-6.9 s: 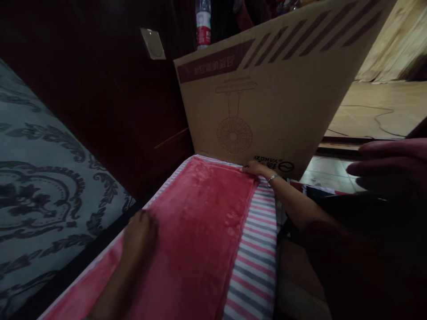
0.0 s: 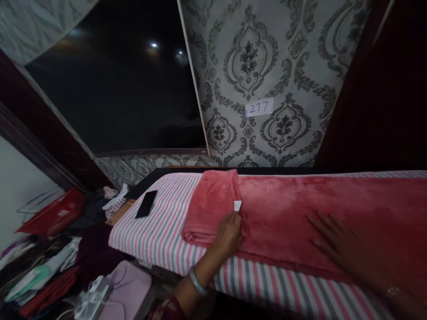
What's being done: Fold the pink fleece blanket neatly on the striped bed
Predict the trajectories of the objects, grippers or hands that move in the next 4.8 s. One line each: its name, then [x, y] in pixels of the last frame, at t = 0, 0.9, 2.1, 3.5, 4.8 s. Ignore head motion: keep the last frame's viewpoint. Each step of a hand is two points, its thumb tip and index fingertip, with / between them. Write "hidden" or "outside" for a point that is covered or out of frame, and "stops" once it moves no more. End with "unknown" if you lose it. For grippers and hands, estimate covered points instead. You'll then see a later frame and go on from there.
pink fleece blanket: [314, 218] [317, 210] [330, 211] [327, 214] [325, 219]
left hand: [237, 232]/[244, 226] [232, 245]/[240, 235] [255, 248]/[266, 241] [229, 222]/[229, 204] [228, 181]/[225, 175]
right hand: [314, 239]/[306, 219] [231, 172]/[233, 177] [250, 178]/[253, 169] [239, 200]/[244, 187] [240, 184]/[244, 176]

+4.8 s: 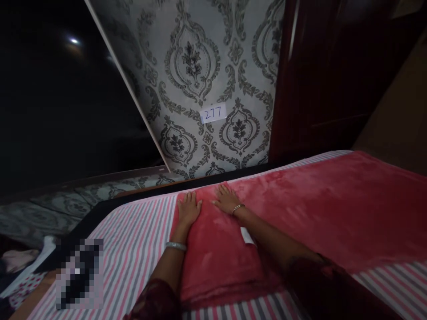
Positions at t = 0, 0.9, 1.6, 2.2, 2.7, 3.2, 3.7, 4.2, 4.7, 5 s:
pink fleece blanket: [294, 215] [299, 217] [295, 214] [297, 216] [295, 220] [289, 219] [286, 218] [287, 219] [282, 216] [273, 215]
left hand: [199, 200]/[194, 193] [236, 208]/[234, 197] [234, 208]/[233, 198] [248, 214]/[239, 200] [230, 189]/[226, 181] [226, 182]/[223, 181] [229, 182]/[227, 182] [228, 181]/[228, 184] [235, 175]/[226, 181] [229, 178]/[225, 183]
right hand: [213, 200]/[215, 189] [250, 237]/[247, 220] [248, 241]/[236, 225] [247, 258]/[235, 246] [254, 263]/[241, 249] [249, 262]/[235, 238] [255, 266]/[238, 245] [253, 269]/[239, 246] [253, 273]/[239, 249] [250, 272]/[238, 247]

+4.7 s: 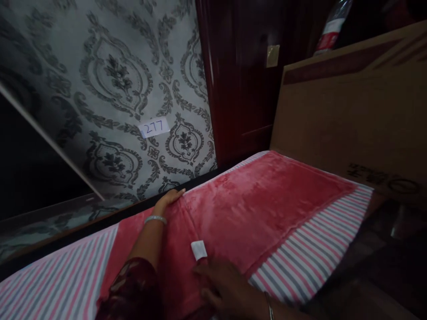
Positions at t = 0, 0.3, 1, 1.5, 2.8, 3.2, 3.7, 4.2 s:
pink fleece blanket: [230, 220] [224, 222] [218, 227] [215, 225] [236, 213] [239, 212] [241, 208] [244, 210]
left hand: [188, 190]/[179, 198] [183, 194]/[179, 200] [185, 189]/[182, 197] [186, 188]/[182, 196] [204, 182]/[203, 188] stops
right hand: [206, 297]/[192, 274] [205, 296]/[192, 271] [226, 236]/[223, 211] [230, 236]/[226, 211] [280, 155]/[280, 154] [272, 150]/[275, 155] [269, 152]/[271, 154] unknown

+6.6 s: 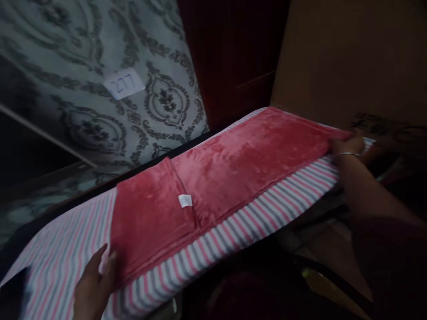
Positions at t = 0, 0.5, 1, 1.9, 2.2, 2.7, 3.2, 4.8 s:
pink fleece blanket: [223, 175] [217, 183] [220, 183] [210, 188] [209, 187] [211, 183] [206, 178] [160, 203]
left hand: [116, 252]/[109, 245] [116, 260]/[107, 251] [126, 278]/[119, 260] [116, 288]/[124, 274] [115, 293]/[126, 281] [105, 284]/[109, 271] [113, 283]/[108, 270] outside

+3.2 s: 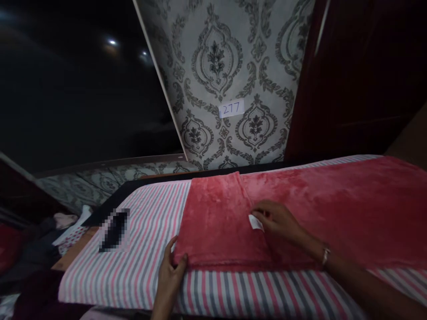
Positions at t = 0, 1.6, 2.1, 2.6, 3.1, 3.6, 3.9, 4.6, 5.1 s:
pink fleece blanket: [297, 203] [241, 206] [249, 212] [256, 219] [260, 216] [261, 215] [262, 217] [248, 213] [249, 213]
left hand: [184, 251]/[176, 238] [143, 253]/[133, 246] [139, 252]/[128, 246] [222, 266]/[217, 236] [212, 264]/[215, 247] [184, 186]/[181, 181] [185, 189]/[180, 183] [214, 180]/[210, 173] [239, 191]/[238, 182]
right hand: [253, 212]/[250, 216] [178, 167]/[179, 166] [179, 186]/[179, 180] [209, 179]/[207, 177] [212, 180]/[210, 176] [196, 198]/[202, 185] [197, 199]/[203, 185] [268, 190]/[266, 178] [391, 180]/[386, 177]

